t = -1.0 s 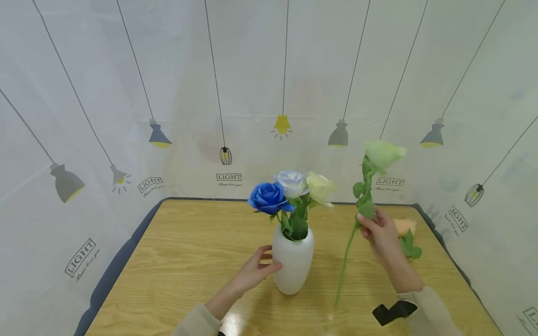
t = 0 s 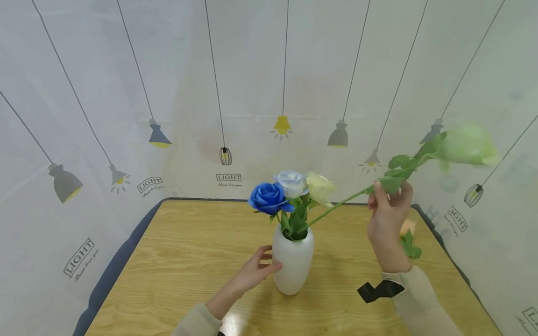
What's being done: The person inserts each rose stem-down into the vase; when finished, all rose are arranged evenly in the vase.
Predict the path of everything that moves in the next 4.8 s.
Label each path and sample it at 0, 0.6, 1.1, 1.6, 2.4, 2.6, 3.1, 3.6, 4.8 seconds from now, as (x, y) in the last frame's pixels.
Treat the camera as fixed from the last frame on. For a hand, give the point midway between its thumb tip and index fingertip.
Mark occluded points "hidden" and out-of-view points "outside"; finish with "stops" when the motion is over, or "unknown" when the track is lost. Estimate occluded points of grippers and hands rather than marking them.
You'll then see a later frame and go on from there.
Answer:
light green rose: (461, 147) (353, 147) (269, 193) (267, 211) (278, 222) stops
right hand: (379, 178) (324, 193) (298, 215) (295, 226) (295, 223) (294, 225) (289, 228) (290, 229) (374, 231)

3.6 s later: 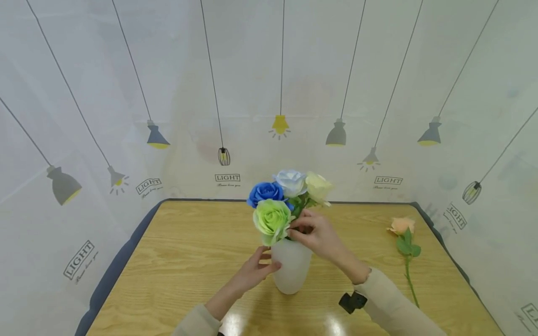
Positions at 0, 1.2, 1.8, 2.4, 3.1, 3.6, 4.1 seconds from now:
peach rose: (401, 227) (401, 227) (401, 227) (402, 227) (401, 227) (405, 228) (389, 226)
right hand: (288, 228) (372, 229) (410, 249) (408, 266) (395, 267) stops

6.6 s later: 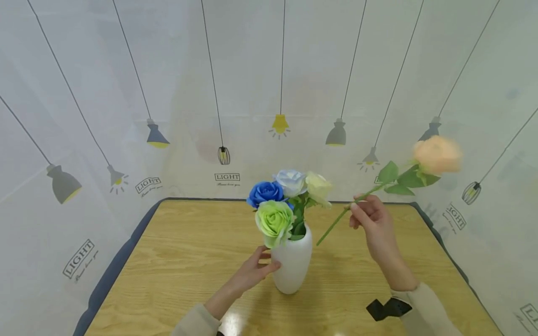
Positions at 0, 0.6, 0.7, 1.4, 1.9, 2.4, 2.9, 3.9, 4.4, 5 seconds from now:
peach rose: (436, 157) (389, 150) (384, 150) (339, 152) (342, 172) (346, 174) (356, 185) (346, 188) (338, 187) (309, 200)
right hand: (349, 201) (318, 201) (315, 203) (307, 211) (303, 224) (303, 226) (304, 225) (319, 216) (310, 212) (301, 231)

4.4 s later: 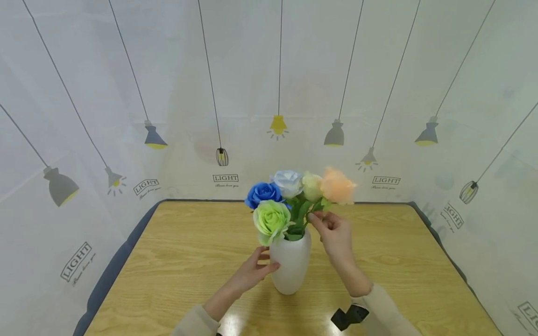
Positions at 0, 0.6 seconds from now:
peach rose: (336, 188) (307, 201)
right hand: (309, 213) (300, 232)

